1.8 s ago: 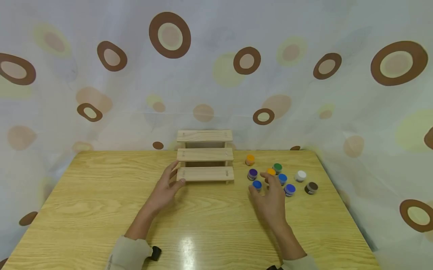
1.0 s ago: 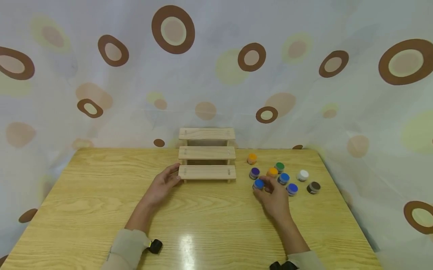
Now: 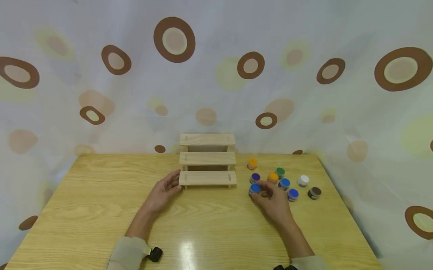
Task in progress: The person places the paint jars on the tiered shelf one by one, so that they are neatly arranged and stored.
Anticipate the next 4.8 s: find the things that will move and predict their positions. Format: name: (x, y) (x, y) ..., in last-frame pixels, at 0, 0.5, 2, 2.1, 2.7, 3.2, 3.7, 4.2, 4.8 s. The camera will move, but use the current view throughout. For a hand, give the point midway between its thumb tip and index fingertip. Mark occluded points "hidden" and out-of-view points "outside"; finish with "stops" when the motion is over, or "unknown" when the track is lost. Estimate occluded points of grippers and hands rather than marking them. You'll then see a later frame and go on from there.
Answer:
paint jar with light blue lid: (254, 190) (249, 188) (225, 176) (224, 175) (212, 160) (206, 153) (199, 147) (196, 140) (193, 138)
right hand: (257, 186) (252, 185) (229, 173) (228, 172) (216, 158) (210, 151) (203, 144) (202, 137) (198, 134)

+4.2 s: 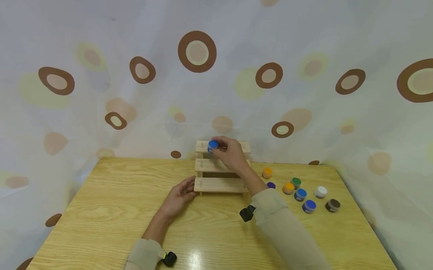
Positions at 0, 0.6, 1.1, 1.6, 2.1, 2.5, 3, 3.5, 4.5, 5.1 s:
right hand: (218, 144) (213, 141) (213, 140) (213, 141) (222, 144) (227, 149) (232, 156) (236, 164) (245, 180) (255, 181)

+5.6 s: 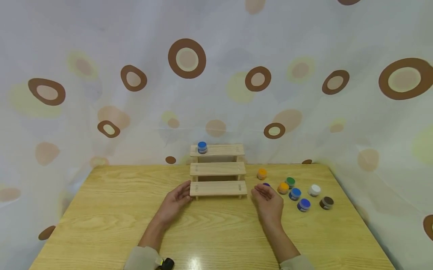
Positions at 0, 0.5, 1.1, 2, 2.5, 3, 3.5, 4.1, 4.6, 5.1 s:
paint jar with purple lid: (267, 185) (267, 185) (267, 185) (267, 184) (266, 185) (262, 181) (256, 177) (242, 161) (230, 149) (222, 146)
right hand: (258, 185) (264, 188) (273, 187) (272, 181) (269, 182) (265, 179) (259, 175) (246, 160) (234, 149) (226, 146)

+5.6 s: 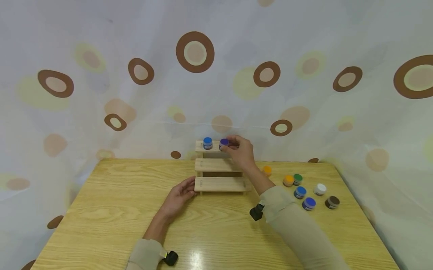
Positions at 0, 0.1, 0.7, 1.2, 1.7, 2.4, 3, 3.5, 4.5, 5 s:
paint jar with orange lid: (267, 171) (267, 171) (267, 171) (267, 171) (267, 171) (267, 171) (267, 171) (267, 171) (264, 167) (264, 162)
right hand: (228, 143) (228, 142) (230, 143) (238, 147) (244, 155) (261, 165) (266, 172) (273, 173) (266, 165) (265, 161)

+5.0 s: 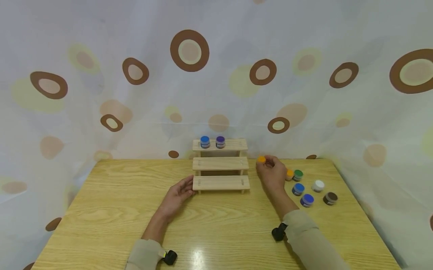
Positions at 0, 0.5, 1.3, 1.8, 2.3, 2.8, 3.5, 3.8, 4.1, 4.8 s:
paint jar with orange lid: (261, 160) (256, 149) (242, 142) (237, 142) stops
right hand: (263, 159) (258, 147) (245, 142) (241, 140) (243, 139) (251, 145) (254, 158) (259, 166) (263, 170) (277, 183)

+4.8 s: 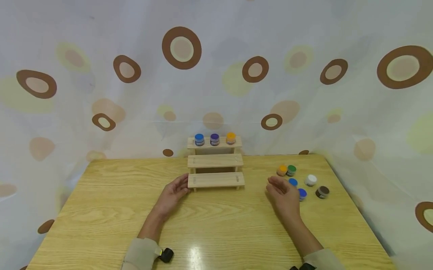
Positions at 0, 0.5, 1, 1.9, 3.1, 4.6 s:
paint jar with royal blue lid: (302, 194) (302, 194) (302, 194) (302, 194) (277, 188) (232, 162)
right hand: (271, 179) (282, 188) (297, 196) (309, 192) (282, 184) (238, 160)

